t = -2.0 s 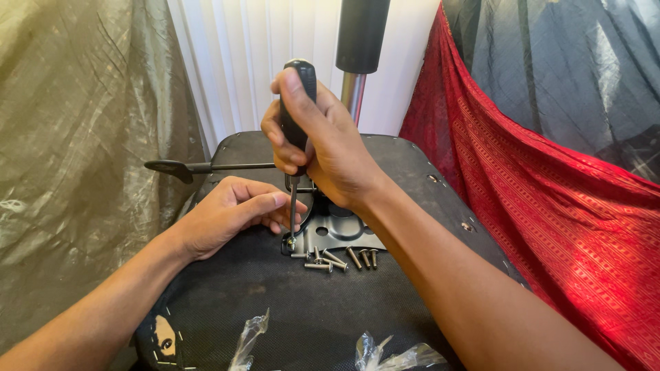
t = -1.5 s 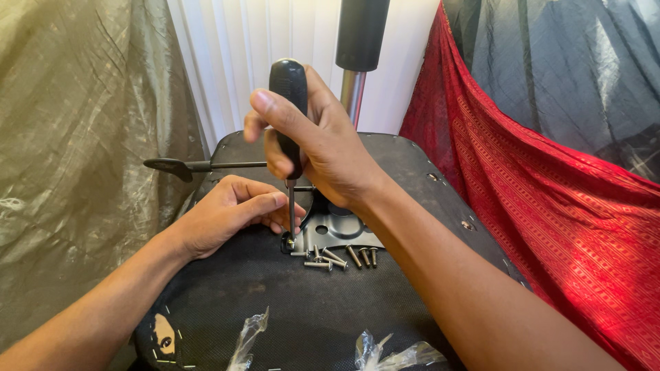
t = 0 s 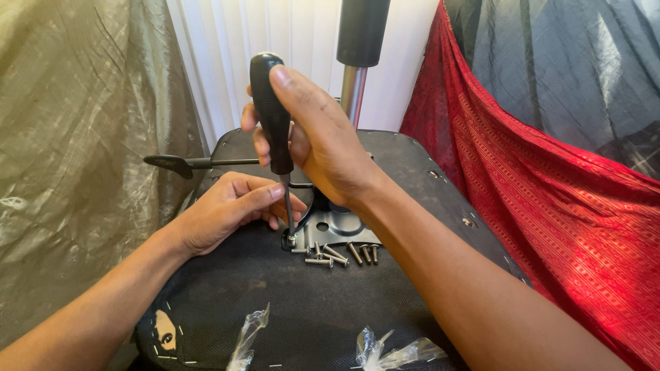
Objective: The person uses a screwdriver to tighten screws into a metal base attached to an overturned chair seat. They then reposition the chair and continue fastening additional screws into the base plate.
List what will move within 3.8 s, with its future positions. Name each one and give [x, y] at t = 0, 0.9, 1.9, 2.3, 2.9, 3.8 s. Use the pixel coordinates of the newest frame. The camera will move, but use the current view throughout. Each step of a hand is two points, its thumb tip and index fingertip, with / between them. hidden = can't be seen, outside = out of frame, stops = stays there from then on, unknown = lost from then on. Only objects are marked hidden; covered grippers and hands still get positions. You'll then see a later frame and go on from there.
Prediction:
left hand: [279, 189]/[299, 209] [289, 201]/[301, 215] [284, 191]/[300, 215] [284, 192]/[302, 214] [274, 178]/[301, 207] [282, 197]/[298, 212]
right hand: [281, 66]/[250, 89] [278, 73]/[264, 90] [305, 55]/[250, 94] [303, 63]/[256, 97] [275, 81]/[275, 95] [318, 52]/[257, 102]

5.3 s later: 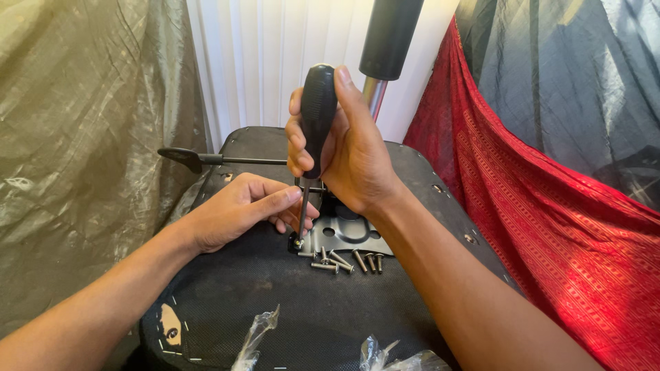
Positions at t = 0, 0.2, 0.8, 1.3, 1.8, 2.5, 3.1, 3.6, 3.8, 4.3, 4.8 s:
right hand: [352, 69]/[294, 111] [343, 68]/[308, 115] [337, 70]/[292, 114] [353, 71]/[275, 105] [315, 85]/[310, 131] [311, 94]/[303, 121] [308, 89]/[303, 120] [320, 84]/[285, 112] [304, 90]/[302, 118] [318, 87]/[291, 119] [346, 70]/[279, 108]

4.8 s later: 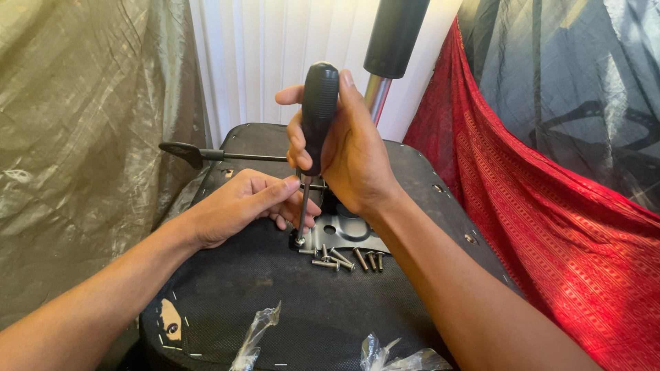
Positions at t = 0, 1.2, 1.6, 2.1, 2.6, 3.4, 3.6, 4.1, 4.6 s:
left hand: [294, 181]/[313, 211] [293, 181]/[312, 215] [294, 184]/[313, 214] [294, 183]/[314, 211] [294, 182]/[312, 212] [300, 193]/[315, 213] [302, 199]/[315, 214] stops
right hand: [353, 66]/[284, 104] [330, 81]/[300, 99] [323, 80]/[302, 106] [336, 79]/[286, 107] [351, 74]/[278, 99] [331, 83]/[284, 112] [307, 89]/[300, 116] [314, 83]/[285, 112] [334, 82]/[281, 120]

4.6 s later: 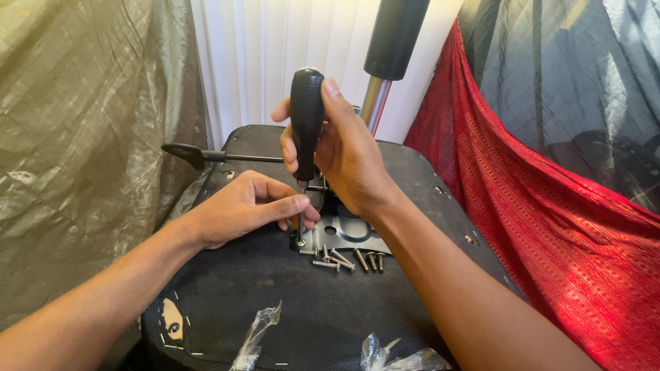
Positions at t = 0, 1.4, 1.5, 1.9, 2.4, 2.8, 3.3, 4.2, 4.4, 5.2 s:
black-handled screwdriver: [305, 146] [310, 147] [310, 147] [316, 147] [322, 149] [323, 147] [312, 146] stops
right hand: [334, 82]/[281, 120] [343, 83]/[285, 94] [339, 78]/[291, 100] [314, 94]/[314, 105] [373, 74]/[301, 83] [365, 70]/[297, 74] [347, 76]/[296, 91] [345, 69]/[302, 89] [332, 74]/[290, 92] [347, 76]/[294, 87]

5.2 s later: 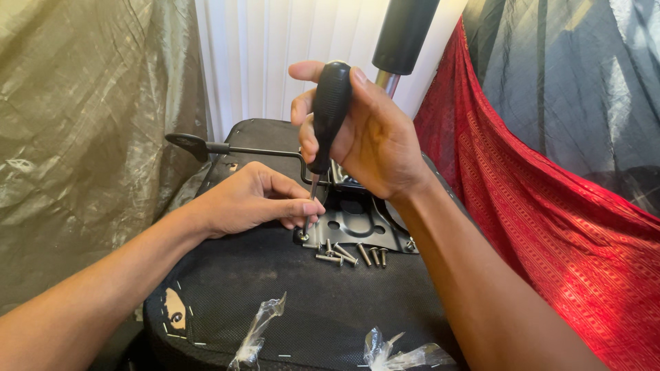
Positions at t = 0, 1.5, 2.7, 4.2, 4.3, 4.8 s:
black-handled screwdriver: [324, 139] [367, 129] [460, 148] stops
left hand: [311, 206]/[317, 214] [310, 200]/[320, 208] [434, 219]/[426, 223] [430, 218]/[436, 223] stops
right hand: [359, 69]/[304, 80] [387, 59]/[339, 69] [503, 76]/[455, 103] [509, 76]/[470, 114] [509, 76]/[463, 113] [503, 70]/[452, 102]

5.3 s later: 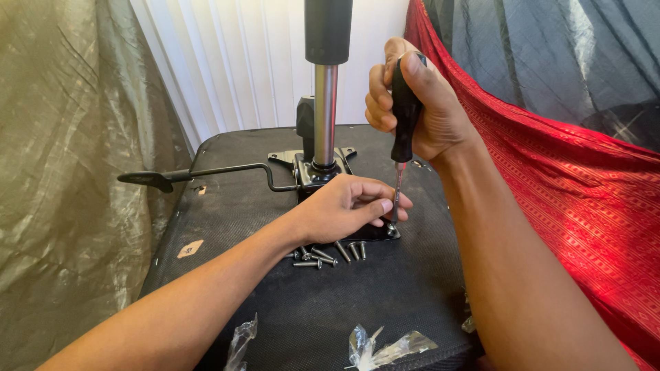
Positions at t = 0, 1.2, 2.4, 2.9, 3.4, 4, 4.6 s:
black-handled screwdriver: [404, 130] [409, 131] [408, 130] [418, 131] stops
right hand: [416, 58]/[396, 81] [445, 44]/[392, 85] [458, 24]/[403, 85] [452, 38]/[434, 83] [452, 37]/[446, 83] [455, 35]/[433, 86] [465, 33]/[427, 78]

